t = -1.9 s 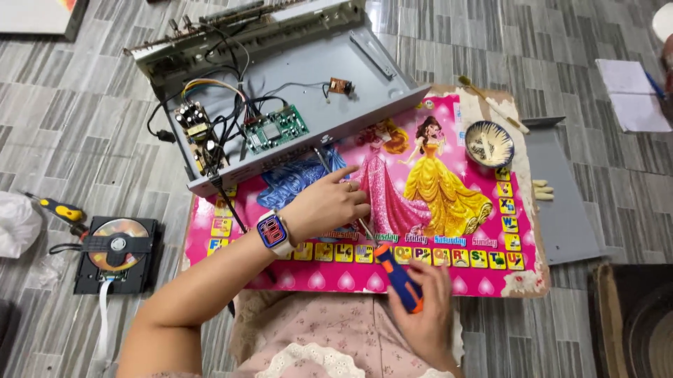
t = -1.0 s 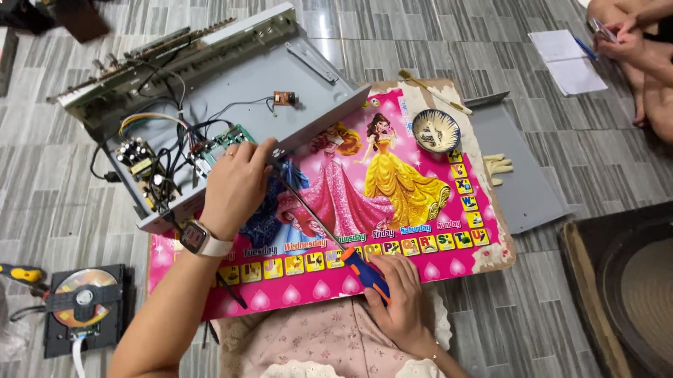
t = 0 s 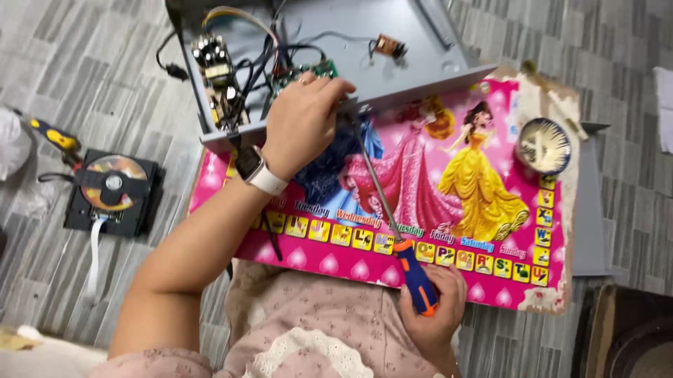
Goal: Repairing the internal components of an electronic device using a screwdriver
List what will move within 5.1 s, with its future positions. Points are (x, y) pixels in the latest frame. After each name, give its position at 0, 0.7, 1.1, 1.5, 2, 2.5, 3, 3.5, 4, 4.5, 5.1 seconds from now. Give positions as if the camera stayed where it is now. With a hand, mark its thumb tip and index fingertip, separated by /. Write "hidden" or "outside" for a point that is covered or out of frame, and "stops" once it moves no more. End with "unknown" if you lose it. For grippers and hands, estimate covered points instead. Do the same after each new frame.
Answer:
long screwdriver with blue and orange handle: (401, 242) (395, 235) (392, 233) (409, 234) (399, 225) (410, 228) (437, 244) (398, 224) (398, 221) (403, 220) (403, 216)
left hand: (337, 97)/(348, 86) (333, 102)/(333, 100) (324, 106)/(321, 108) (340, 93)/(336, 92) (387, 206)/(398, 188) (399, 257)/(427, 239) (427, 275)/(445, 249) (339, 118)/(338, 87) (333, 107)/(317, 100) (340, 106)/(326, 90) (334, 98)/(324, 91)
right hand: (405, 285)/(427, 271) (401, 283)/(420, 269) (398, 276)/(420, 266) (428, 287)/(439, 273) (404, 269)/(423, 250) (416, 256)/(447, 226) (500, 355)/(511, 349) (418, 273)/(437, 241) (412, 270)/(427, 246) (407, 260)/(429, 241) (413, 267)/(435, 251)

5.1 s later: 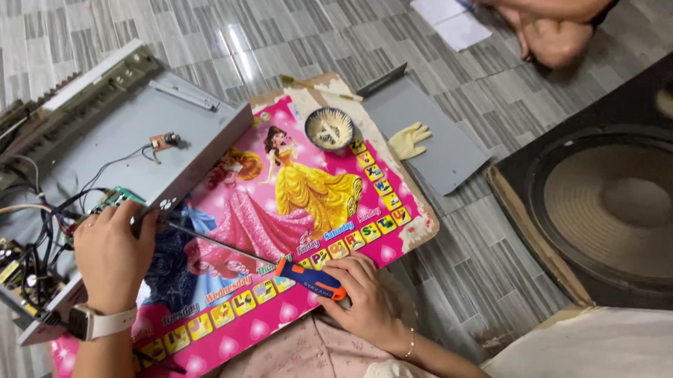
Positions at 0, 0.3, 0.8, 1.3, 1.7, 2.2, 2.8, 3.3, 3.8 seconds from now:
long screwdriver with blue and orange handle: (277, 266) (282, 280) (288, 276) (306, 257) (288, 275) (287, 277) (285, 280) (281, 283) (278, 285)
left hand: (152, 213)/(137, 215) (159, 226)/(144, 229) (161, 212)/(147, 209) (157, 219)/(146, 223) (156, 220)/(139, 220) (156, 222)/(139, 223) (154, 223)/(136, 223) (161, 218)/(140, 217) (152, 222)/(134, 223)
right hand: (317, 300)/(322, 273) (318, 309)/(322, 290) (320, 308)/(320, 278) (331, 278)/(338, 254) (318, 306)/(322, 279) (336, 315)/(334, 288) (326, 319)/(332, 297) (311, 306)/(327, 291) (310, 291)/(330, 293)

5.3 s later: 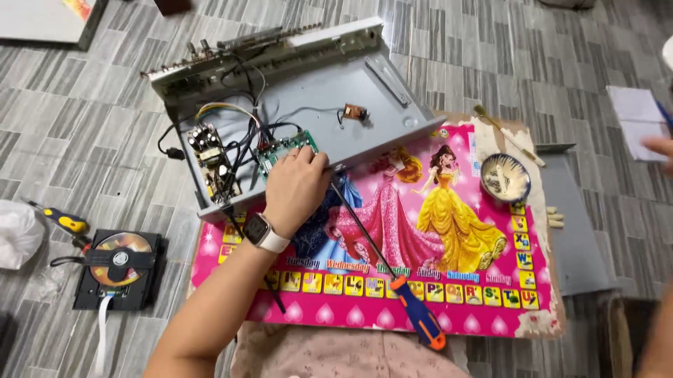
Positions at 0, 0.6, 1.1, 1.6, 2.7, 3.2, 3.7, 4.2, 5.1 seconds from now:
long screwdriver with blue and orange handle: (395, 279) (398, 270) (398, 271) (400, 272) (388, 266) (390, 268) (395, 271) (395, 274) (394, 279)
left hand: (328, 171)/(319, 164) (335, 170)/(324, 159) (330, 169)/(320, 165) (335, 175)/(323, 163) (329, 166)/(320, 161) (328, 167)/(318, 161) (312, 154)/(313, 154) (325, 166)/(320, 164) (324, 168)/(321, 164)
right hand: (668, 136)/(645, 132) (425, 325)/(437, 305) (421, 325)/(438, 308) (415, 318)/(435, 305) (415, 335)/(425, 327) (418, 335)/(432, 321) (424, 333)/(437, 331) (421, 334)/(433, 317) (412, 332)/(432, 323)

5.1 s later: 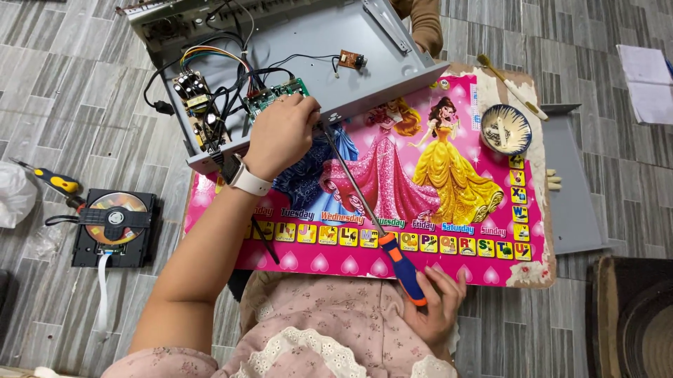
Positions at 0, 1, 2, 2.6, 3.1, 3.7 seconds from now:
right hand: (401, 286)/(420, 276) (393, 278)/(403, 252) (391, 273)/(401, 248) (387, 272)/(397, 251) (402, 289)/(424, 263) (390, 294)/(413, 288)

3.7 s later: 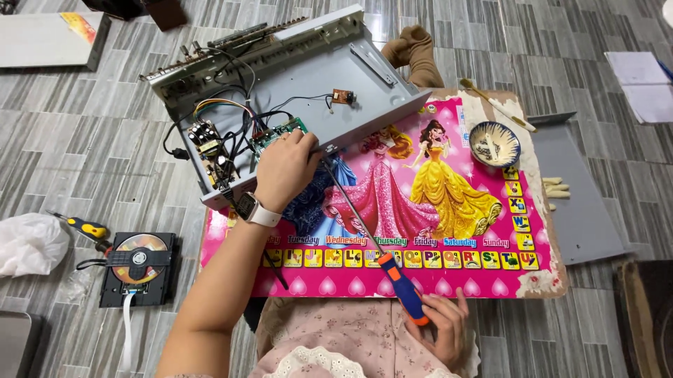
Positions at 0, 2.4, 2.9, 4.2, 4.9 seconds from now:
long screwdriver with blue and orange handle: (383, 255) (397, 249) (388, 251) (389, 270) (380, 255)
left hand: (317, 153)/(308, 146) (331, 158)/(329, 141) (330, 159)/(324, 144) (335, 164)/(322, 153) (337, 162)/(327, 136)
right hand: (403, 315)/(425, 306) (431, 303)/(432, 287) (410, 306)/(425, 296) (414, 336)/(430, 313) (400, 314)/(402, 309)

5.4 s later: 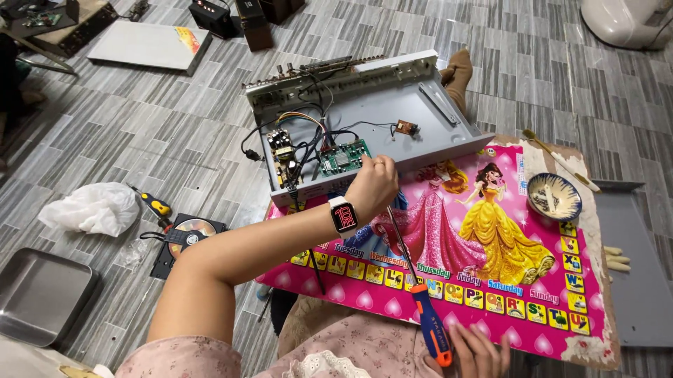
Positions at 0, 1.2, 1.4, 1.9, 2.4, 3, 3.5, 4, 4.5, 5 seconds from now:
long screwdriver with blue and orange handle: (417, 283) (441, 273) stops
left hand: (384, 176)/(380, 162) (379, 177)/(375, 167) (376, 180)/(374, 168) (382, 180)/(383, 163) (395, 177)/(395, 171) (392, 170)/(395, 166) (375, 172)/(374, 164) (375, 170)/(371, 164) (374, 170)/(370, 159) (380, 178)/(388, 172)
right hand: (424, 356)/(453, 330) (439, 346)/(466, 331) (453, 347)/(475, 335) (519, 323)/(532, 289) (579, 309)/(576, 264) (476, 241)/(480, 238) (475, 235)/(480, 238) (479, 234)/(483, 236) stops

